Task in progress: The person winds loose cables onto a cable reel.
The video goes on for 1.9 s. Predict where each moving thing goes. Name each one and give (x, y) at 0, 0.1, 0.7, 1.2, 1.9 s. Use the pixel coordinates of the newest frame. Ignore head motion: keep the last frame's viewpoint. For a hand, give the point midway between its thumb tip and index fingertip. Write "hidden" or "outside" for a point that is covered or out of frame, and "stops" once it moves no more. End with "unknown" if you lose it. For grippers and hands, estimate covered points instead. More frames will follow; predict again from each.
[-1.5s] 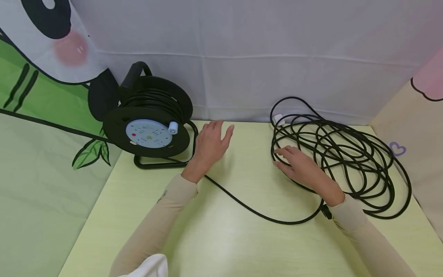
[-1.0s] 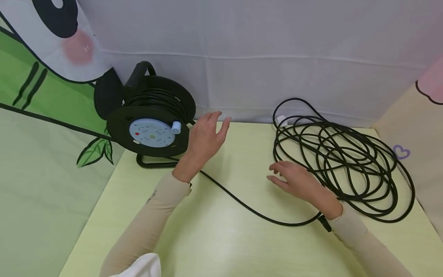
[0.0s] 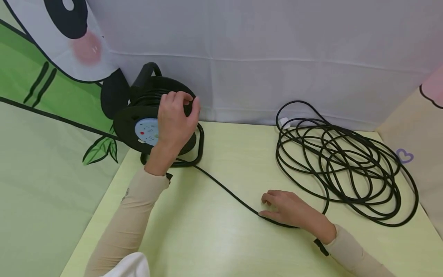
left hand: (189, 102) (184, 98) (155, 79) (141, 73) (141, 73)
right hand: (256, 210) (257, 213) (262, 219) (266, 208) (275, 201)

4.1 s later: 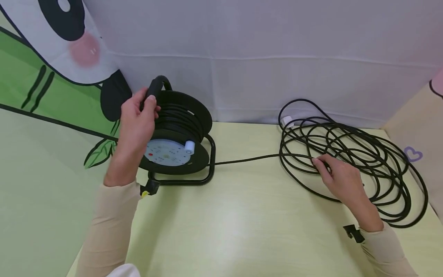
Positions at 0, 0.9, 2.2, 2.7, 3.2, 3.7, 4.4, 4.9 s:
left hand: (146, 90) (154, 100) (167, 152) (190, 158) (198, 158) (206, 164) (210, 175) (201, 183)
right hand: (307, 162) (315, 155) (313, 158) (312, 161) (314, 159) (321, 160) (307, 166) (291, 170)

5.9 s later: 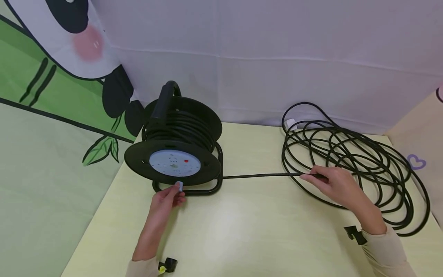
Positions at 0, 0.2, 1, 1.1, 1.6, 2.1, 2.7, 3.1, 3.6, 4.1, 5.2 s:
left hand: (176, 186) (173, 185) (141, 175) (140, 173) (132, 163) (138, 154) (152, 152) (166, 153) (180, 156) (194, 159) (214, 183)
right hand: (300, 180) (305, 180) (310, 178) (312, 178) (317, 175) (338, 175) (333, 178) (325, 177) (321, 176) (318, 175) (315, 174)

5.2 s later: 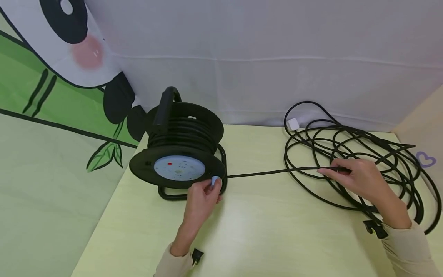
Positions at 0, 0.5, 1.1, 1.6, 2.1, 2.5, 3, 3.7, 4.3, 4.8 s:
left hand: (215, 186) (202, 192) (187, 191) (157, 186) (139, 174) (135, 166) (134, 165) (145, 159) (168, 159) (189, 166)
right hand: (318, 174) (324, 164) (339, 165) (349, 168) (334, 173) (321, 175) (320, 179) (303, 181) (289, 180) (275, 179)

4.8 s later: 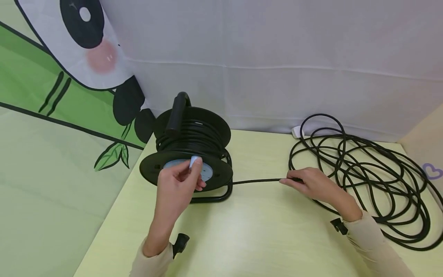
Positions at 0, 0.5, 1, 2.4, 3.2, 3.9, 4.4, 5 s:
left hand: (196, 169) (224, 180) (211, 195) (172, 191) (146, 178) (150, 165) (162, 163) (178, 161)
right hand: (281, 184) (273, 179) (273, 181) (349, 162) (344, 169) (319, 177) (302, 181) (289, 183)

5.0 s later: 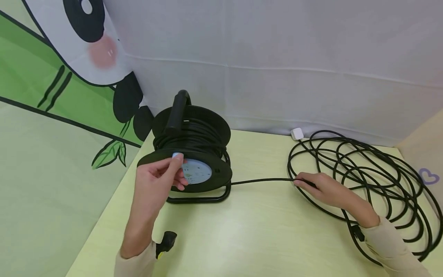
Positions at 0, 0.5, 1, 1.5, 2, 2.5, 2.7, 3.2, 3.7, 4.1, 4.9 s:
left hand: (179, 161) (199, 170) (222, 178) (218, 194) (197, 198) (187, 196) (180, 195) (156, 187) (145, 176) (149, 167) (173, 162)
right hand: (289, 185) (279, 184) (267, 187) (277, 185) (303, 180) (348, 170) (358, 174) (346, 177) (333, 179) (323, 183) (304, 188)

